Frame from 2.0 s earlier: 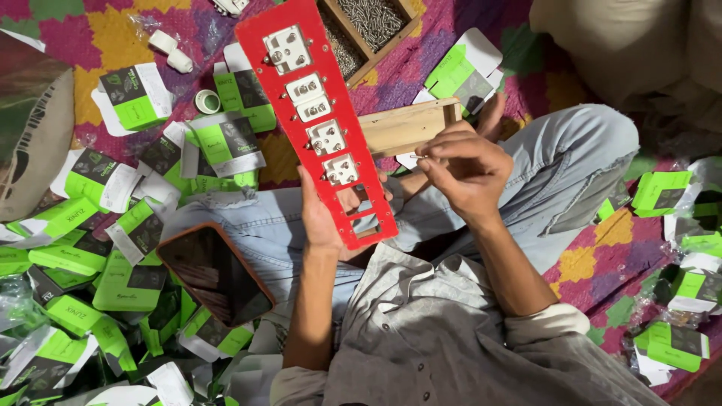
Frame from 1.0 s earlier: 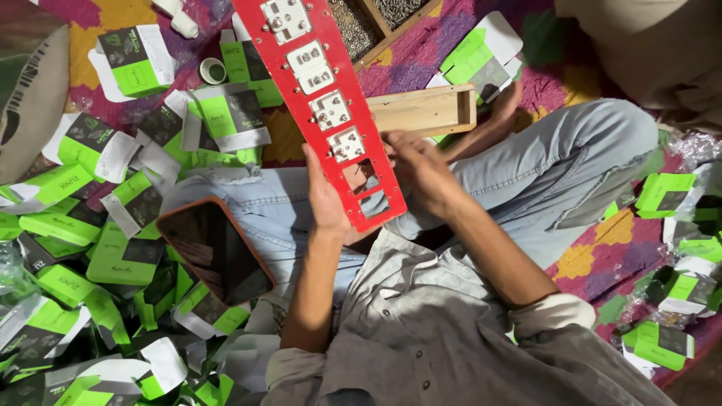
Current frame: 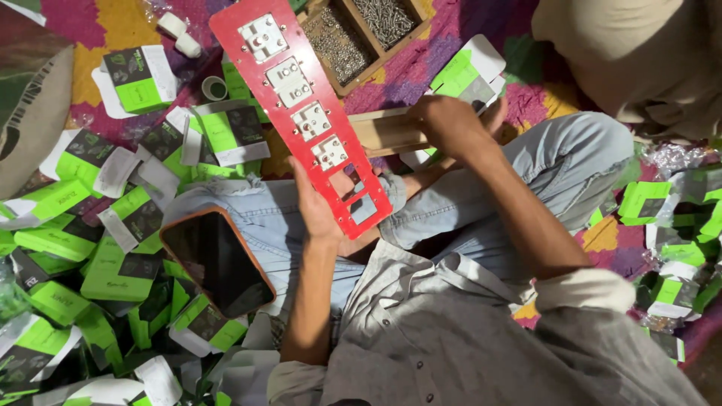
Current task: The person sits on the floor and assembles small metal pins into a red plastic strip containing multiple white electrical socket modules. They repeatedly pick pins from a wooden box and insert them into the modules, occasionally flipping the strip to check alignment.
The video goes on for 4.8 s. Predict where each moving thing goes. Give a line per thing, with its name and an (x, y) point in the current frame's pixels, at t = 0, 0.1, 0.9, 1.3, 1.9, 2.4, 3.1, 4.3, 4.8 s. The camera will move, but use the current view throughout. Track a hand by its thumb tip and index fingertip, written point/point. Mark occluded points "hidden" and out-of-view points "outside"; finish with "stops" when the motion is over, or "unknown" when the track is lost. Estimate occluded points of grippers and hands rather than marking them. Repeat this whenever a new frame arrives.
red plastic socket strip: (301, 113) (300, 115) (314, 105) (318, 109) (321, 113) (323, 111) (362, 105) (405, 167) (387, 110)
left hand: (286, 162)/(332, 132) (288, 163)/(332, 132) (296, 144)/(353, 126) (301, 147)/(355, 127) (303, 148)/(359, 130) (305, 151)/(347, 128) (369, 169)/(349, 127) (391, 179)/(396, 141) (382, 161)/(343, 134)
right hand: (417, 125)/(406, 116) (415, 132)/(402, 120) (410, 80)/(410, 71) (400, 34)/(395, 33) (398, 32)/(402, 27) (397, 31)/(398, 29) (432, 145)/(437, 142) (411, 155)/(412, 147) outside

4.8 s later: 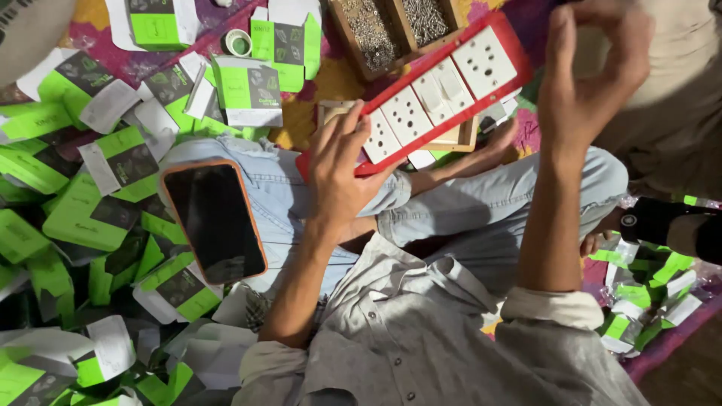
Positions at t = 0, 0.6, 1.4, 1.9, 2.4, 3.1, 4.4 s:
red plastic socket strip: (415, 106) (278, 74) (324, 71) (354, 83) (356, 88) (367, 93) (348, 89)
left hand: (397, 157)/(368, 119) (272, 135)/(300, 97) (305, 133)/(342, 100) (330, 143)/(362, 124) (326, 144)/(362, 125) (341, 147)/(374, 131) (320, 140)/(361, 121)
right hand: (557, 18)/(565, 27) (386, 47)/(381, 43) (390, 46)/(396, 43) (389, 130)/(386, 123) (383, 134)/(384, 125) (391, 131)/(394, 122) (379, 164)/(386, 132)

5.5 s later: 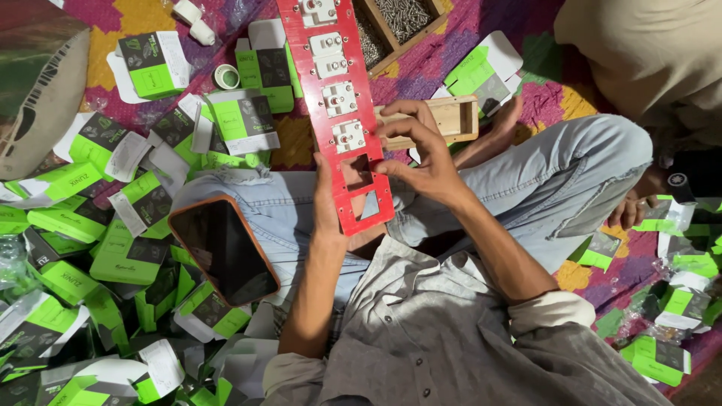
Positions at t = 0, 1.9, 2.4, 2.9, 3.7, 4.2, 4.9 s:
red plastic socket strip: (336, 99) (340, 102) (338, 108) (353, 116) (376, 128) (368, 146) (362, 164)
left hand: (315, 155)/(362, 131) (323, 166)/(353, 122) (317, 172)/(351, 125) (377, 178)/(356, 131) (368, 156)/(369, 140) (383, 167)/(370, 143) (386, 172)/(380, 155)

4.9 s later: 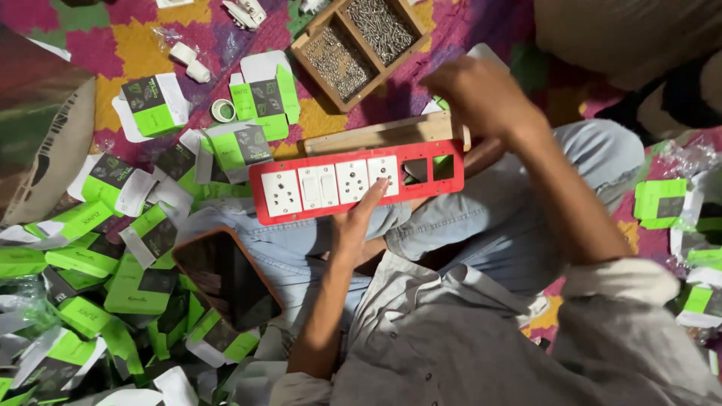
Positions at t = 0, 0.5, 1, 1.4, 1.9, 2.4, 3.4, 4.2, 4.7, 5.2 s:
red plastic socket strip: (357, 182) (351, 187) (352, 179) (349, 177) (336, 165) (341, 171) (377, 176) (377, 188) (372, 185) (368, 181)
narrow white switch module: hidden hidden hidden outside (427, 46) (391, 154) (414, 178) (425, 188) (421, 184) (416, 176)
left hand: (381, 188)/(374, 171) (376, 191)/(364, 175) (372, 187)/(363, 172) (367, 183)/(353, 167) (359, 172)/(342, 155) (372, 173)/(361, 157) (389, 185)/(382, 171) (403, 200)/(394, 192) (399, 196)/(391, 186) (398, 192)/(392, 186)

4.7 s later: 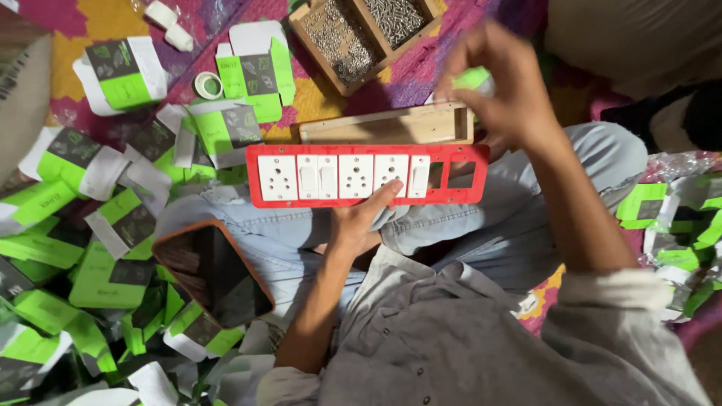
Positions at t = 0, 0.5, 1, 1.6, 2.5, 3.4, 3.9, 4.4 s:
right hand: (443, 89)/(458, 74) (429, 152)/(442, 143) (426, 158)/(439, 147) (437, 152)/(451, 147) (431, 163)/(446, 147) (443, 161)/(439, 149) (444, 158)/(443, 152) (437, 161)/(435, 151)

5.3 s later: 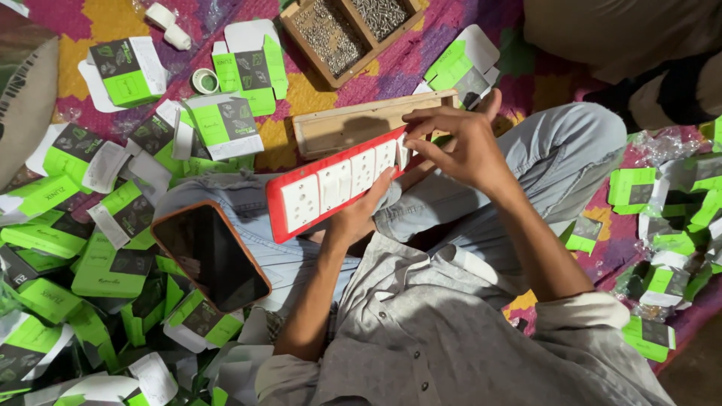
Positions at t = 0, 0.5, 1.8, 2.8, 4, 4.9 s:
red plastic socket strip: (359, 178) (364, 179) (362, 193) (439, 264) (434, 270) (425, 267)
narrow white switch module: (403, 152) (406, 156) (404, 156) (448, 198) (442, 203) (433, 197)
left hand: (378, 193)/(390, 169) (381, 194)/(395, 173) (397, 172)/(387, 147) (442, 262)/(440, 268) (443, 263)/(434, 275) (432, 255)/(425, 266)
right hand: (413, 146)/(412, 137) (412, 145)/(413, 136) (415, 148)/(413, 129) (474, 188)/(485, 188) (469, 192)/(481, 191) (444, 195)/(459, 189)

